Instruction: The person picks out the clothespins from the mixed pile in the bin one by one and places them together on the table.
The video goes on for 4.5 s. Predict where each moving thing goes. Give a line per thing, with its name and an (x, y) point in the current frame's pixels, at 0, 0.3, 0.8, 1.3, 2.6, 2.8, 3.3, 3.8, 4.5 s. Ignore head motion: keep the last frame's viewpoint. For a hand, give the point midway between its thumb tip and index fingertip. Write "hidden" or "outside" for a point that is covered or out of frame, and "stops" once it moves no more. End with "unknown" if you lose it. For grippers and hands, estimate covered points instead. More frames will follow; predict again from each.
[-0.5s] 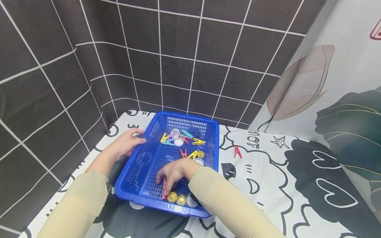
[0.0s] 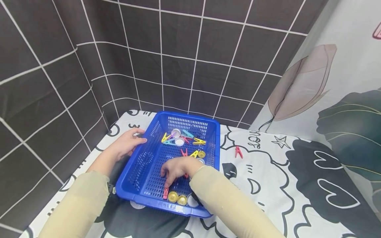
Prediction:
red clothespin: (166, 192) (166, 195) (163, 196) (159, 194) (160, 170) (166, 163) (187, 151) (212, 140) (239, 136)
right hand: (166, 184) (164, 190) (165, 194) (165, 193) (163, 171) (169, 164) (191, 154) (215, 144) (242, 139)

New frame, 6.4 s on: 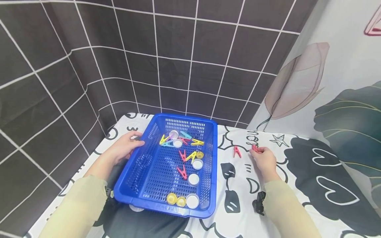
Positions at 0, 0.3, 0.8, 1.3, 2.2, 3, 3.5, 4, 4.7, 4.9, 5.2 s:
right hand: (258, 151) (256, 153) (256, 156) (255, 155) (254, 134) (229, 123) (208, 125) (197, 133) (186, 149) (183, 155) (183, 162)

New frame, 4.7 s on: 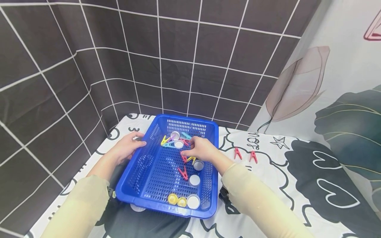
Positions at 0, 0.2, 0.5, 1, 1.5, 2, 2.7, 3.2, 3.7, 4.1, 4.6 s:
red clothespin: (183, 173) (183, 173) (183, 173) (183, 173) (182, 174) (180, 170) (181, 171) (171, 167) (173, 171) (176, 178) (176, 179)
right hand: (188, 150) (185, 155) (184, 163) (184, 176) (187, 176) (185, 171) (183, 172) (175, 171) (177, 173) (181, 178) (183, 179)

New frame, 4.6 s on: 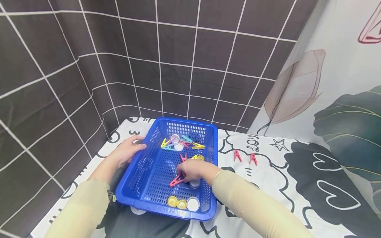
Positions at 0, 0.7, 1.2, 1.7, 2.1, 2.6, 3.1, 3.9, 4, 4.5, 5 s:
red clothespin: (176, 181) (171, 177) (177, 164) (192, 150) (211, 140) (237, 135) (261, 137) (277, 149) (276, 151) (272, 158) (270, 162)
right hand: (183, 180) (178, 176) (185, 163) (203, 150) (222, 142) (248, 138) (271, 142) (285, 156) (285, 159) (280, 165) (277, 170)

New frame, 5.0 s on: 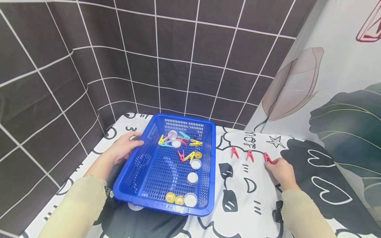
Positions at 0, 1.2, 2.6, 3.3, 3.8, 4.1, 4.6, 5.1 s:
right hand: (274, 167) (267, 141) (212, 120) (196, 121) (188, 137) (186, 143) (183, 152) (181, 160)

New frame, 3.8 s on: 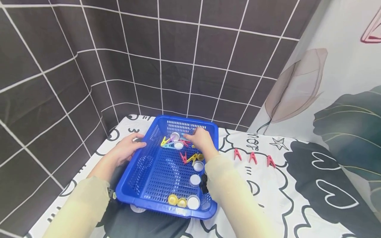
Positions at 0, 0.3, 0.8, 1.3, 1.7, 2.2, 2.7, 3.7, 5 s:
red clothespin: (184, 158) (184, 158) (184, 159) (184, 162) (181, 165) (176, 163) (171, 162) (172, 150) (222, 116)
right hand: (190, 138) (188, 145) (186, 153) (183, 162) (178, 160) (173, 161) (170, 159) (173, 144) (231, 118)

